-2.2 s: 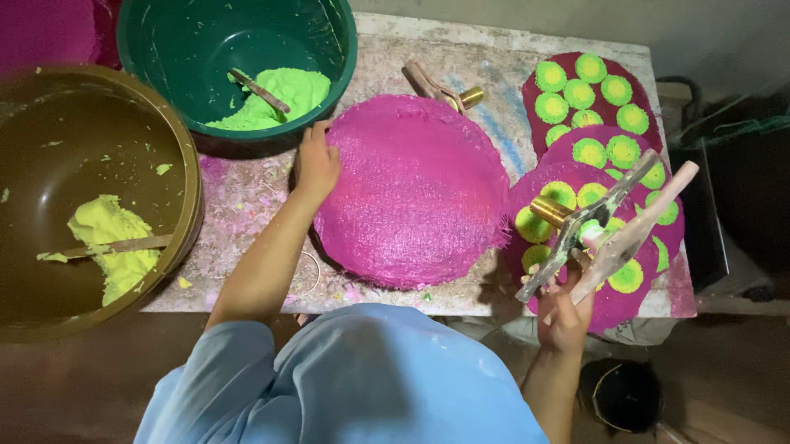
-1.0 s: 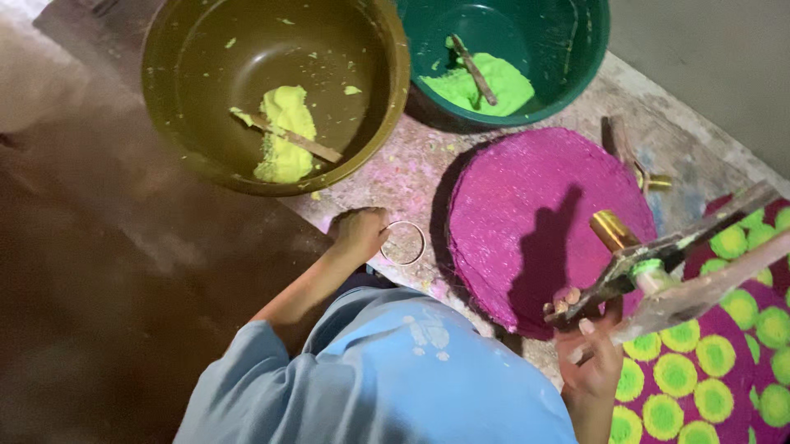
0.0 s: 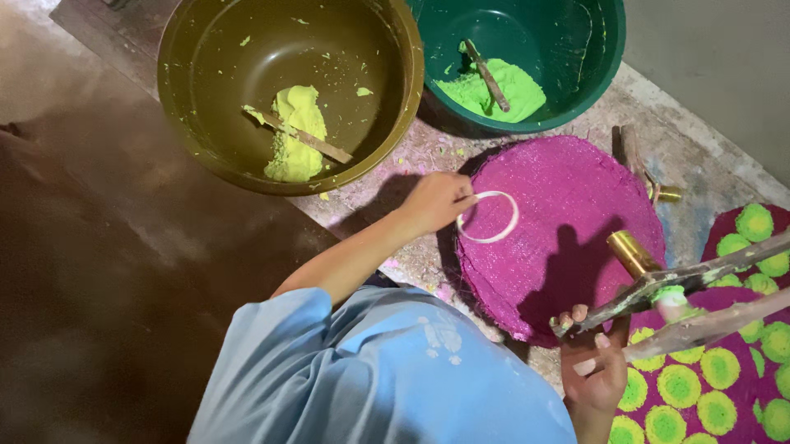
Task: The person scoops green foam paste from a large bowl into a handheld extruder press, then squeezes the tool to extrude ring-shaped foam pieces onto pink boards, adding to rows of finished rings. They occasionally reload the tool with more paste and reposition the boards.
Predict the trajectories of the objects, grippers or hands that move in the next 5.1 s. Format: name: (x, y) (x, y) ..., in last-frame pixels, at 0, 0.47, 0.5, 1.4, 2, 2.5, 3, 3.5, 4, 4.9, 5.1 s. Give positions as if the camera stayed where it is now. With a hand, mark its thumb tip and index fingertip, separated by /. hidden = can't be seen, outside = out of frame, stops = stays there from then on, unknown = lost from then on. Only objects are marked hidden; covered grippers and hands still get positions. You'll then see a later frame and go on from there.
handheld extruder press with brass barrel and white plunger: (667, 294) (660, 324) (659, 327) (521, 221) (527, 214) (522, 236) (644, 329) (634, 337) (611, 322) (522, 219) (539, 218)
thin white ring: (488, 217) (491, 229) (490, 231) (486, 235) (486, 235) (486, 235) (493, 229) (513, 217) (494, 232) stops
left hand: (474, 202)/(463, 199) (486, 209)/(472, 203) (484, 210)/(471, 203) (457, 112)/(476, 136) (474, 115)/(485, 139) (473, 153)/(493, 173) (474, 253)/(508, 187) (458, 217)/(484, 183) (458, 241)/(480, 235) (491, 129)/(488, 150) (509, 129)/(504, 150)
right hand: (600, 342)/(617, 299) (589, 369)/(611, 331) (588, 370)/(610, 331) (561, 253)/(547, 302) (554, 247)/(552, 266) (570, 277)/(557, 308) (683, 400)/(605, 351) (664, 402)/(585, 355) (638, 386)/(564, 344) (551, 245)/(543, 281) (565, 245)/(565, 267)

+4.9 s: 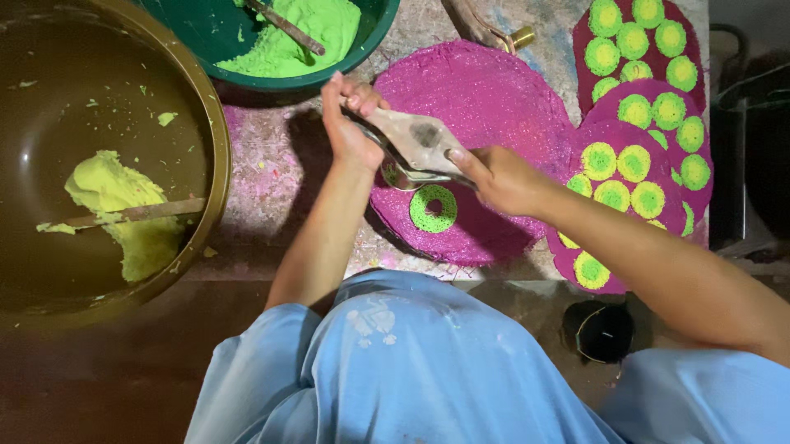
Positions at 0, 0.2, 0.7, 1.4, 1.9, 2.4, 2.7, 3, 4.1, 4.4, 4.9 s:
handheld extruder press with brass barrel and white plunger: (417, 142) (430, 132) (424, 147) (565, 164) (438, 270) (363, 338) (118, 216) (196, 141) (217, 4) outside (242, 36)
thin white ring: (402, 170) (402, 170) (402, 170) (401, 154) (431, 118) stops
wooden spatula with green paste: (286, 27) (286, 27) (286, 27) (286, 27) (286, 27) (286, 27) (286, 27) (286, 27) (340, 91) (350, 110) (345, 41)
left hand: (332, 71)/(344, 94) (349, 60)/(359, 85) (344, 71)/(353, 97) (397, 182)/(401, 112) (462, 288)/(475, 273) (335, 335)/(347, 324) (231, 319)/(257, 302) (187, 181)/(224, 183) (253, 9)/outside outside (265, 52)/outside
right hand: (455, 151)/(468, 183) (466, 144)/(479, 159) (461, 153)/(469, 165) (585, 209)/(540, 216) (497, 312)/(519, 269) (431, 367)/(439, 331) (391, 274)/(400, 252) (324, 52)/(290, 26) (360, 117)/(356, 104) (361, 118)/(342, 106) (373, 49)/(364, 47)

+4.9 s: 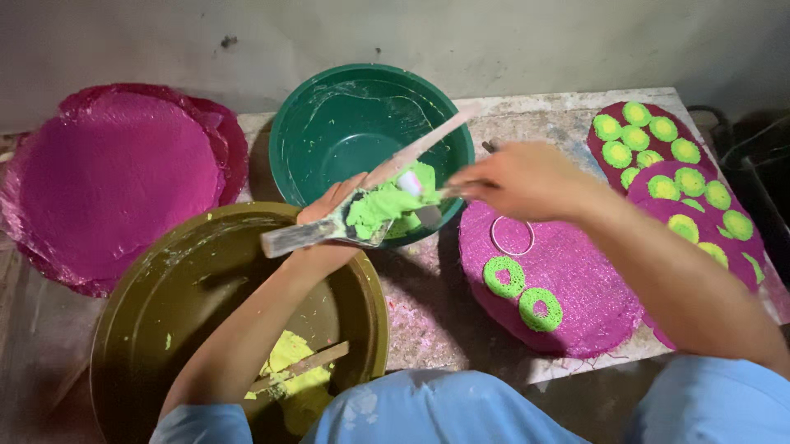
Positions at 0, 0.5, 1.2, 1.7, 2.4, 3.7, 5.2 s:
handheld extruder press with brass barrel and white plunger: (358, 207) (333, 179) (349, 169) (362, 210) (353, 206) (334, 176) (368, 204)
wooden spatula with green paste: (438, 195) (418, 181) (405, 215) (404, 211) (403, 203) (442, 135) (457, 165)
left hand: (374, 214)/(368, 176) (359, 192)/(348, 160) (364, 177)/(318, 126) (373, 203)/(378, 180) (358, 206)/(356, 169) (341, 203)/(343, 186) (356, 223)/(377, 184)
right hand: (466, 198)/(454, 196) (452, 213)/(439, 188) (431, 234)/(420, 211) (429, 232)/(418, 220) (445, 225)/(441, 212) (471, 163)/(457, 133) (501, 171)/(484, 157)

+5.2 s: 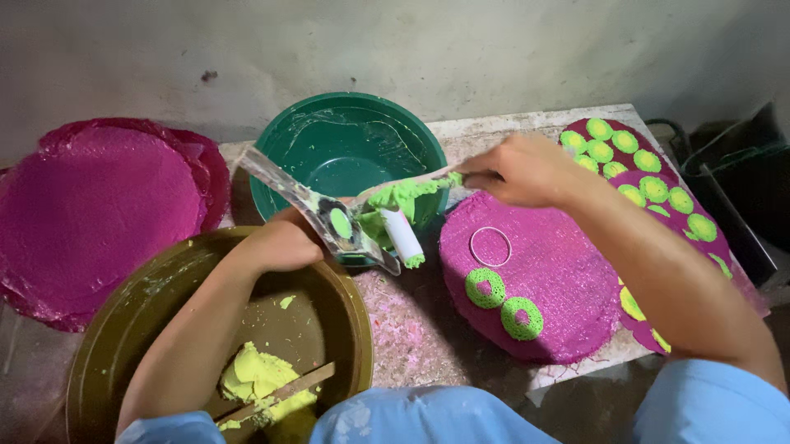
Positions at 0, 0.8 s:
handheld extruder press with brass barrel and white plunger: (349, 223) (263, 181)
wooden spatula with green paste: (432, 183) (393, 139)
left hand: (337, 242)/(357, 204) (283, 187)/(252, 153)
right hand: (473, 186)/(457, 173) (418, 160)/(411, 153)

